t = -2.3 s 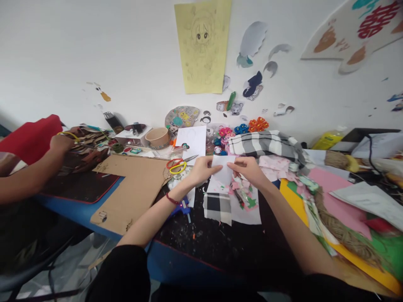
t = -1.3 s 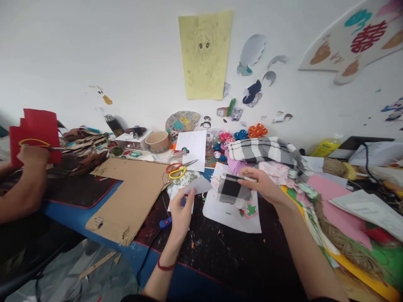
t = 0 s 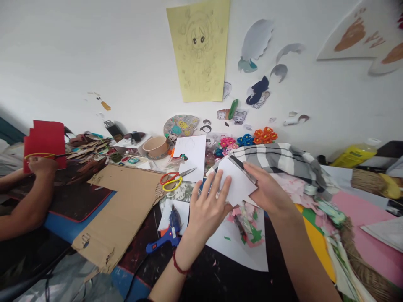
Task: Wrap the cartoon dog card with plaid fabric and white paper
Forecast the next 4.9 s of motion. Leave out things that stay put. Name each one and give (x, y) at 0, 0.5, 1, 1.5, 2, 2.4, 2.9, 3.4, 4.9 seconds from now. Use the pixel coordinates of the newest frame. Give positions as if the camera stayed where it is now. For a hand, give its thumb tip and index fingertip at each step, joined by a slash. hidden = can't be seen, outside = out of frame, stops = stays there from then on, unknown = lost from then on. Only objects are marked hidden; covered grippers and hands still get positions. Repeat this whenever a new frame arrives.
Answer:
small plaid fabric piece: (240, 164) (238, 170) (199, 168) (252, 164) hidden hidden hidden (251, 145) (243, 181)
small white paper piece: (236, 181) (230, 181) (197, 174) (208, 161) (230, 154) (243, 158) (246, 159) (245, 160) (256, 159)
cartoon dog card: hidden hidden (217, 176) (233, 170) (270, 155) (261, 166) hidden hidden hidden
left hand: (225, 198)/(231, 179) (223, 198)/(232, 186) (201, 179)/(206, 179) (210, 167)/(212, 179) (219, 153)/(224, 153) (227, 156)/(230, 160) (228, 158)/(226, 166) (226, 157)/(223, 166) (238, 156)/(230, 160)
right hand: (241, 164)/(239, 163) (239, 167)/(238, 169) (225, 177)/(222, 175) (241, 173)/(240, 171) (278, 159)/(278, 157) (264, 162)/(261, 165) (254, 168)/(250, 167) (251, 176)/(246, 164) (258, 172)/(259, 163)

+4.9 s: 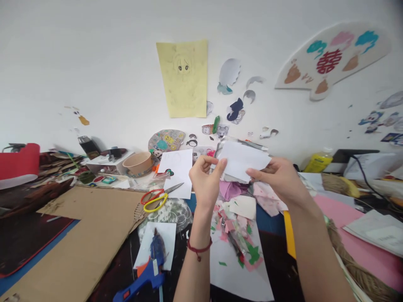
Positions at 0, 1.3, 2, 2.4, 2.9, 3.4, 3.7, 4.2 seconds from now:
small plaid fabric piece: (234, 178) (235, 145) (233, 145) (238, 178) (254, 149) (242, 183) (238, 147) (235, 146)
small white paper piece: (243, 160) hidden hidden hidden (244, 169) (239, 164) (233, 166) (230, 167)
left hand: (226, 158)/(218, 164) (218, 163)/(219, 161) (221, 165)/(213, 174) (215, 164)/(215, 169) (220, 165)/(235, 159) (223, 162)/(214, 160) (215, 159)/(207, 162) (214, 160)/(205, 159)
right hand: (247, 172)/(246, 166) (244, 174)/(250, 158) (242, 172)/(250, 171) (247, 162)/(248, 170) (261, 160)/(260, 152) (261, 160)/(263, 175) (257, 167)/(255, 179) (251, 170)/(255, 180)

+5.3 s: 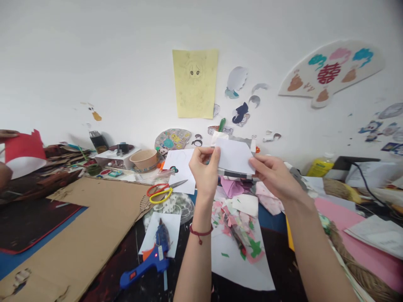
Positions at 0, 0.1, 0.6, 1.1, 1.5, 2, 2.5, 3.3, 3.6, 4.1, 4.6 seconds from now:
small plaid fabric piece: (237, 174) (237, 174) (250, 173) (252, 145) (253, 143) (253, 143) (247, 168) (255, 167) (256, 168) (258, 169) (282, 177)
small white paper piece: (234, 157) (234, 157) (247, 157) (250, 159) (251, 158) (251, 157) (247, 159) (241, 159) (241, 159) (242, 161) hidden
left hand: (220, 147)/(215, 153) (220, 148)/(215, 154) (239, 163)/(251, 135) (235, 166)/(244, 139) (237, 165)/(245, 137) (238, 163)/(246, 138) (241, 157)/(239, 145) (226, 157)/(224, 157) (226, 158)/(224, 157) (228, 161)/(227, 160) (227, 159)/(238, 163)
right hand: (248, 158)/(248, 169) (247, 159)/(253, 171) (255, 158)/(266, 173) (255, 160)/(263, 172) (255, 160)/(265, 171) (256, 161)/(270, 174) (257, 163)/(261, 169) (255, 160)/(257, 162) (255, 161)/(257, 159) (256, 161)/(260, 164) (283, 168)/(273, 163)

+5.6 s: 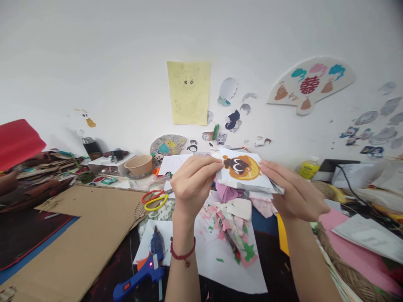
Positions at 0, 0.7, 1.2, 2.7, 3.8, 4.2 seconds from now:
small plaid fabric piece: (267, 190) (246, 175) (245, 177) (257, 168) (244, 170) (239, 202)
small white paper piece: hidden (229, 172) (227, 173) (235, 172) (242, 178) hidden
cartoon dog card: (242, 168) hidden hidden hidden hidden (225, 182)
left hand: (215, 167)/(228, 168) (216, 168)/(213, 171) (215, 171)/(214, 173) (214, 173)/(214, 174) (209, 174)/(214, 172) (197, 178)/(202, 173)
right hand: (269, 178)/(260, 170) (245, 176)/(245, 174) (245, 177)/(245, 172) (252, 176)/(253, 171) (261, 176)/(259, 174) (263, 197)/(250, 192)

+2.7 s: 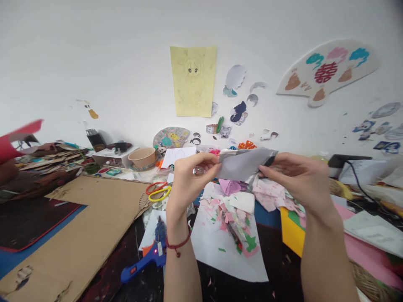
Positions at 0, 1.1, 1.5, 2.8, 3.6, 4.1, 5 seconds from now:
small plaid fabric piece: (266, 160) (252, 162) (248, 195) (254, 185) (248, 170) (244, 168) (235, 208)
small white paper piece: (242, 164) (250, 171) hidden hidden (231, 167) (228, 167) (218, 210)
left hand: (219, 165)/(220, 166) (215, 166)/(220, 164) (203, 169)/(209, 164) (204, 172)/(210, 169) (218, 163)/(211, 162) (229, 164)/(219, 172) (217, 208)/(201, 219)
right hand: (260, 169)/(262, 164) (269, 170)/(269, 166) (273, 190)/(260, 185) (266, 184)/(260, 179) (244, 170)/(247, 165) (240, 171)/(244, 163) (218, 207)/(215, 207)

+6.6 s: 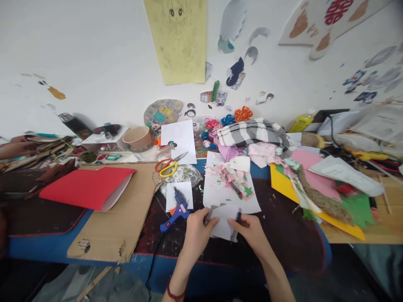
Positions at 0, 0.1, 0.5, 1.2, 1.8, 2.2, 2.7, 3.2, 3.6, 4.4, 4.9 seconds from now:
small plaid fabric piece: (236, 224) (233, 216) (228, 205) (231, 208) (234, 201) (234, 200) (235, 208) (244, 199) stops
small white paper piece: (224, 222) (221, 214) (216, 205) (220, 206) (225, 202) (227, 199) (230, 203) (239, 196) stops
left hand: (216, 217)/(209, 224) (214, 213)/(207, 220) (210, 201)/(206, 209) (211, 203)/(209, 197) (214, 203)/(212, 199) (220, 206)/(224, 201) (221, 207)/(227, 202) (237, 195)/(243, 192) (238, 183)/(241, 187) (258, 148)/(253, 148) (268, 135)/(261, 143)
right hand: (228, 219)/(226, 218) (226, 212)/(225, 214) (224, 206)/(222, 208) (226, 209)/(224, 207) (229, 214)/(221, 206) (228, 212)/(221, 207) (261, 201)/(253, 196) (269, 157)/(268, 148) (266, 151)/(262, 148) (270, 161)/(263, 156) (268, 143)/(263, 135)

